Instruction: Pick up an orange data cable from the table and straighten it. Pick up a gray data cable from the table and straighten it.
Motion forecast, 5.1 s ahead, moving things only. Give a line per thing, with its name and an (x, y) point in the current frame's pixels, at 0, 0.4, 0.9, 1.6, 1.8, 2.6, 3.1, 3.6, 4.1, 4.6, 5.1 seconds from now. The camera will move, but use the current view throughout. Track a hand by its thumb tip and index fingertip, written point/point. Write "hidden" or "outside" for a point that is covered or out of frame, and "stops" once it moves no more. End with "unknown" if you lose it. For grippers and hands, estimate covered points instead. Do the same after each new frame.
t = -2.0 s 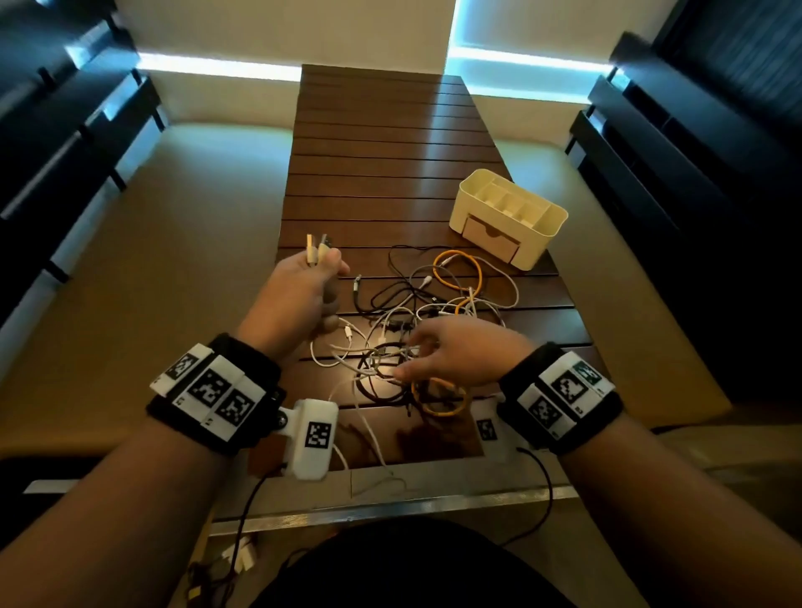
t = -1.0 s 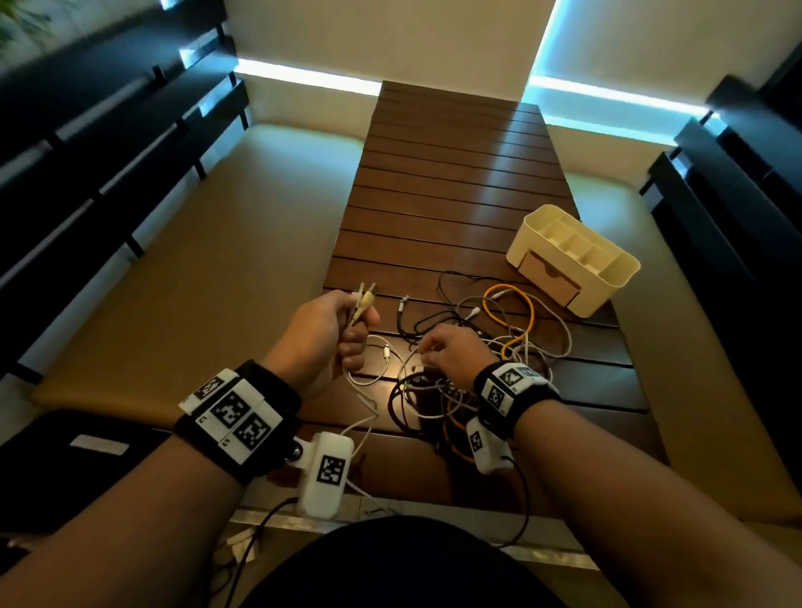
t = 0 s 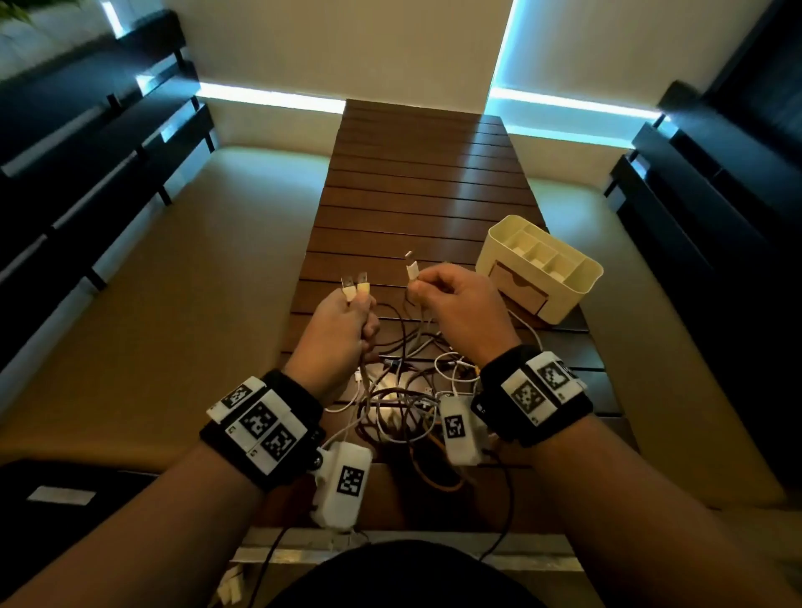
bunch of white USB cables: (357, 305) (376, 314) (382, 322) (371, 305) (364, 303) (391, 331) (387, 321) (389, 318) (397, 329) (376, 308) (336, 285)
white USB cable: (420, 313) (407, 340) (399, 348) (396, 342) (394, 360) (404, 368) (400, 361) (401, 358) (408, 366) (389, 354) (384, 360)
left hand: (364, 291)/(378, 305) (386, 299)/(403, 307) (403, 304)/(409, 316) (385, 285)/(399, 308) (377, 286)/(389, 304) (420, 318)/(429, 331) (405, 310)/(422, 318) (404, 304)/(427, 311) (424, 323)/(446, 313) (392, 292)/(404, 320) (353, 258)/(370, 290)
right hand: (414, 281)/(410, 287) (408, 313)/(402, 321) (400, 329)/(396, 328) (401, 347)/(398, 356) (412, 322)/(415, 322) (405, 309)/(388, 295) (404, 300)/(399, 292) (405, 294)/(408, 292) (408, 308)/(414, 302) (404, 331)/(389, 331) (391, 371)/(391, 368)

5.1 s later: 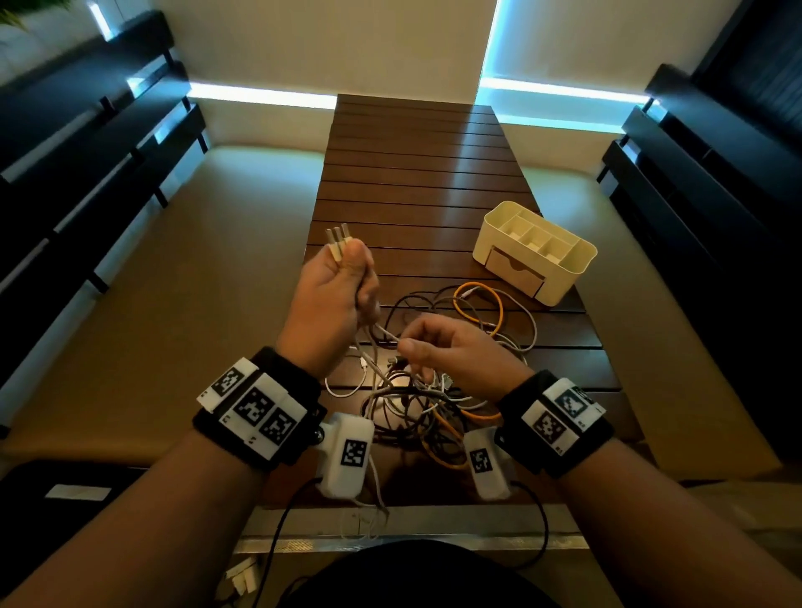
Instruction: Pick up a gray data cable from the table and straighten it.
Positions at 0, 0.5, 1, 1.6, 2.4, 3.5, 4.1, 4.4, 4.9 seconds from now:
bunch of white USB cables: (343, 266) (396, 300) (417, 324) (366, 283) (358, 234) (367, 239) (335, 272) (391, 281) (357, 239)
white USB cable: (391, 336) (412, 330) (439, 335) (442, 313) (416, 254) (420, 262) (387, 308) (408, 326) (420, 262)
left hand: (359, 240)/(376, 270) (415, 296)/(410, 325) (433, 334)/(420, 356) (383, 276)/(387, 295) (387, 223)/(392, 251) (397, 237)/(400, 265) (324, 268)/(339, 278) (399, 279)/(405, 295) (386, 227)/(396, 255)
right hand: (398, 347)/(398, 345) (410, 326)/(414, 329) (445, 344)/(445, 342) (470, 313)/(473, 310) (437, 293)/(433, 311) (427, 313)/(426, 312) (441, 313)/(442, 322) (430, 313)/(430, 320) (442, 325)/(446, 340)

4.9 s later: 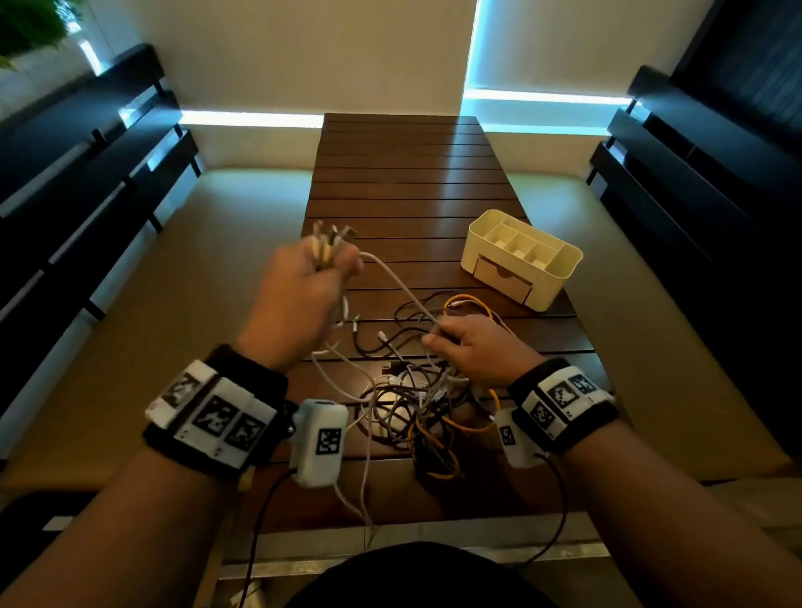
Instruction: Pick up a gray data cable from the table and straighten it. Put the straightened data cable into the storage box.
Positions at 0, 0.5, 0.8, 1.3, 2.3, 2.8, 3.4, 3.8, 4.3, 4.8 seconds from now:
bunch of white USB cables: (326, 259) (294, 306) (376, 314) (289, 276) (312, 304) (319, 313) (328, 325) (302, 332) (308, 331) (288, 336)
white USB cable: (395, 278) (391, 315) (394, 329) (367, 257) (333, 375) (326, 416) (374, 409) (347, 429) (341, 426) (319, 432)
tangle of orange, black and white cables: (429, 386) (429, 386) (429, 386) (429, 386) (429, 386) (429, 386) (429, 386) (432, 384) (436, 379) (442, 374)
left hand: (355, 246)/(366, 274) (316, 300)/(320, 320) (392, 317)/(386, 340) (310, 270)/(317, 296) (334, 288)/(349, 312) (338, 297)/(353, 318) (347, 301)/(357, 327) (322, 309)/(332, 336) (326, 308)/(334, 337) (305, 315)/(309, 337)
right hand: (423, 338)/(428, 353) (434, 295)/(435, 318) (387, 317)/(390, 332) (429, 309)/(428, 327) (404, 380)/(406, 385) (434, 469)/(449, 462) (373, 448)/(376, 458) (430, 385)/(425, 378) (396, 393)/(387, 391) (407, 407)/(428, 407)

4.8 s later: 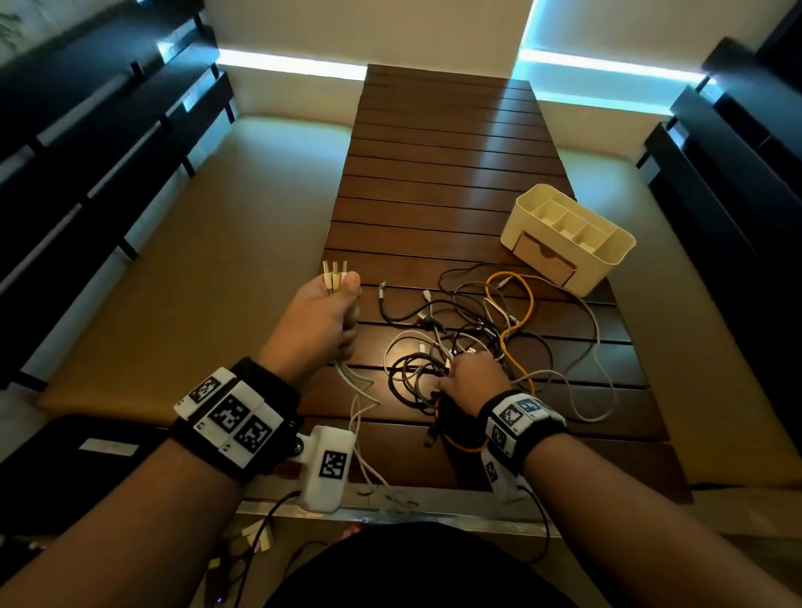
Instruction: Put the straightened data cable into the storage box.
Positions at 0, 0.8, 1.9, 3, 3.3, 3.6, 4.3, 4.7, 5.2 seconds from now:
bunch of white USB cables: (336, 292) (335, 294) (355, 279) (399, 263) (406, 265) (411, 268) (417, 262) (399, 243) (387, 235)
white USB cable: (360, 391) (355, 392) (369, 372) (409, 348) (415, 353) (414, 351) (411, 345) (410, 342) (408, 337)
black braided cable: (416, 380) (428, 384) (437, 389) (452, 324) (452, 325) (441, 326) (438, 322) (429, 323) (444, 347)
tangle of orange, black and white cables: (476, 349) (477, 348) (485, 341) (491, 364) stops
left hand: (354, 273)/(357, 296) (354, 275)/(357, 300) (373, 263)/(373, 286) (410, 243)/(432, 258) (420, 251)/(443, 265) (424, 258)/(447, 256) (435, 254)/(462, 241) (411, 235)/(435, 241) (407, 221)/(421, 239)
right hand: (436, 377)/(457, 380) (449, 373)/(464, 379) (450, 360)/(473, 362) (453, 256)/(449, 243) (450, 248)/(447, 234) (443, 252)/(438, 246) (442, 242)/(434, 247) (442, 256)/(452, 243) (420, 322)/(427, 293)

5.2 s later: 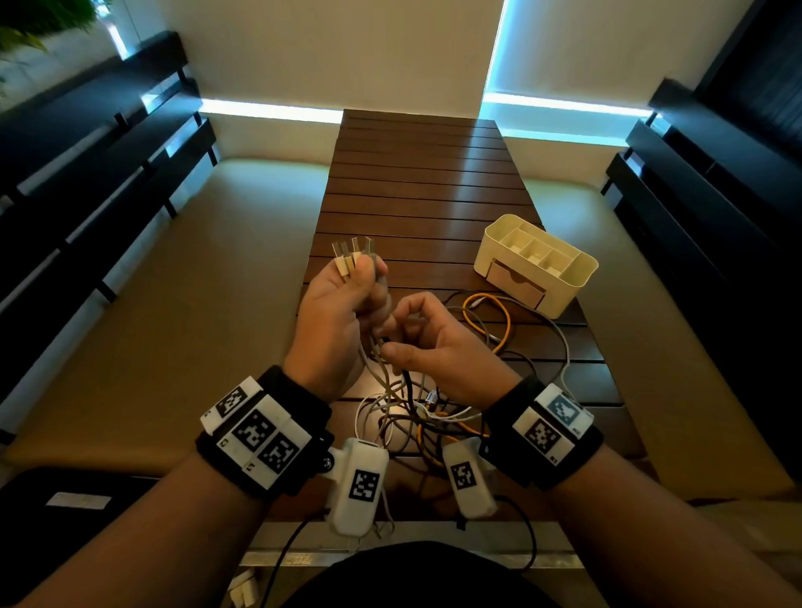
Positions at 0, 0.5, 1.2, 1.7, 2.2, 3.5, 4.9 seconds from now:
bunch of white USB cables: (350, 272) (339, 260) (370, 293) (314, 256) (370, 280) (375, 280) (289, 234)
white USB cable: (373, 367) (378, 361) (363, 388) (344, 364) (344, 393) (352, 444) (338, 371)
black braided cable: (406, 376) (412, 377) (415, 307) (394, 280) (396, 344) (383, 358) (385, 313)
left hand: (368, 258)/(383, 274) (362, 244)/(369, 265) (408, 306)/(400, 299) (352, 257)/(345, 271) (396, 287)/(393, 297) (404, 286)/(386, 308) (332, 228)/(331, 249)
right hand: (388, 352)/(394, 324) (390, 324)/(393, 340) (419, 295)/(413, 298) (431, 317)/(424, 340) (427, 319)/(425, 322) (412, 284)/(408, 291) (439, 305)/(429, 326)

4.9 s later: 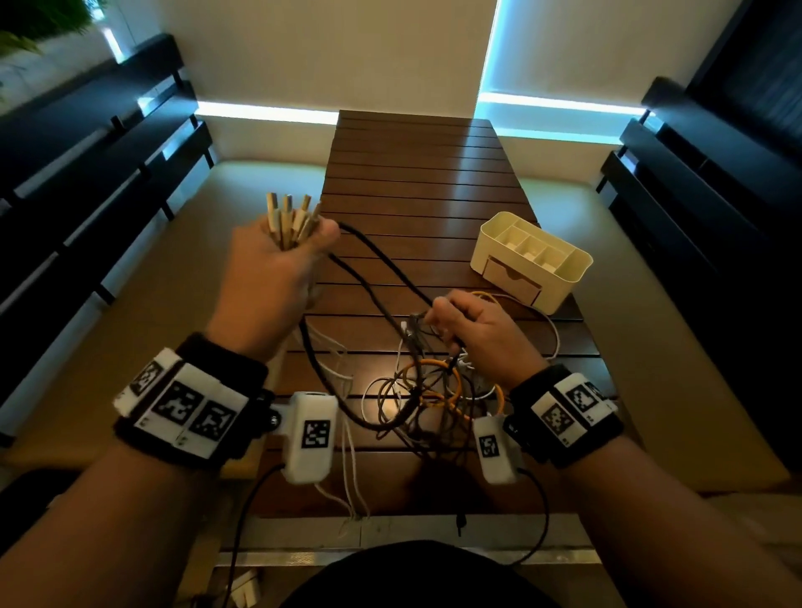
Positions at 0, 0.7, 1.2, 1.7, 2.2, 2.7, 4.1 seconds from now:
bunch of white USB cables: (287, 229) (381, 294) (356, 281) (384, 264) (333, 263) (350, 264) (342, 291)
white USB cable: (336, 364) (345, 468) (342, 460) (354, 460) (340, 460) (347, 459) (364, 489)
black braided cable: (382, 307) (387, 386) (407, 272) (386, 349) (398, 243) (381, 321) (394, 388)
left hand: (329, 223)/(328, 243) (409, 307)/(397, 323) (384, 293)/(366, 307) (416, 276)/(402, 293) (368, 265)/(365, 276) (381, 261)/(375, 221) (380, 293)/(364, 313)
right hand: (435, 299)/(426, 321) (409, 292)/(407, 297) (447, 261)/(432, 270) (417, 272)/(412, 277) (463, 248)/(456, 254) (431, 268)/(425, 268) (445, 296)/(440, 254)

